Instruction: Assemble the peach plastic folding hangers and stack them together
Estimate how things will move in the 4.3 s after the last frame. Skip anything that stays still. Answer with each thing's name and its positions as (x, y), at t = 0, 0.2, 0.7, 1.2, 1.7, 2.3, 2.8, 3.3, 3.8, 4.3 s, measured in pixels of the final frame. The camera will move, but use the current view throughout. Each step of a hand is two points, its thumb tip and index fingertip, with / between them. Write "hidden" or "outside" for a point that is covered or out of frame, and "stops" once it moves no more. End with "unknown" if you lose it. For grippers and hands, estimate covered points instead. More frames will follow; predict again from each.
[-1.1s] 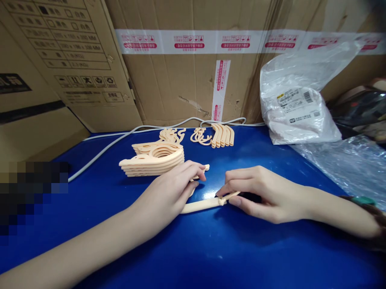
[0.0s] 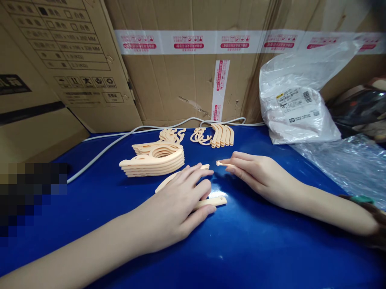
peach folding hanger body: (198, 202) (199, 197) (199, 191) (199, 190) (200, 190) (202, 189) (206, 188) (207, 189) (207, 190) (210, 191)
peach curved hanger arm piece: (228, 165) (229, 163) (231, 170) (229, 177) (236, 180) (236, 181) (236, 184) (236, 186) (235, 189) (236, 190)
left hand: (213, 208)/(206, 208) (215, 201)/(205, 202) (212, 190)/(207, 194) (212, 189)/(206, 195) (212, 191)/(206, 195) (213, 194)/(215, 193) (214, 195)/(219, 193) (213, 195)/(218, 194) (213, 197)/(217, 196) (215, 199)/(219, 196)
right hand: (228, 169)/(215, 166) (229, 167)/(218, 166) (231, 175)/(228, 182) (229, 177)/(245, 193) (224, 190)/(237, 198) (223, 191)/(235, 201) (226, 191)/(222, 195) (229, 191)/(222, 187) (231, 193)/(226, 183) (231, 193)/(239, 190)

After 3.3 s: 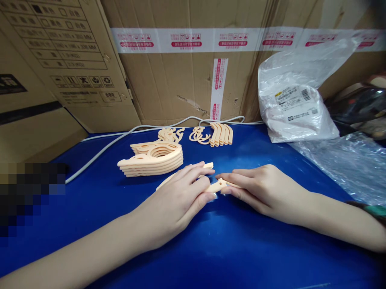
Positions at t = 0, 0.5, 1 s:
right hand: (227, 190)/(220, 186) (228, 192)/(224, 182) (228, 192)/(237, 189)

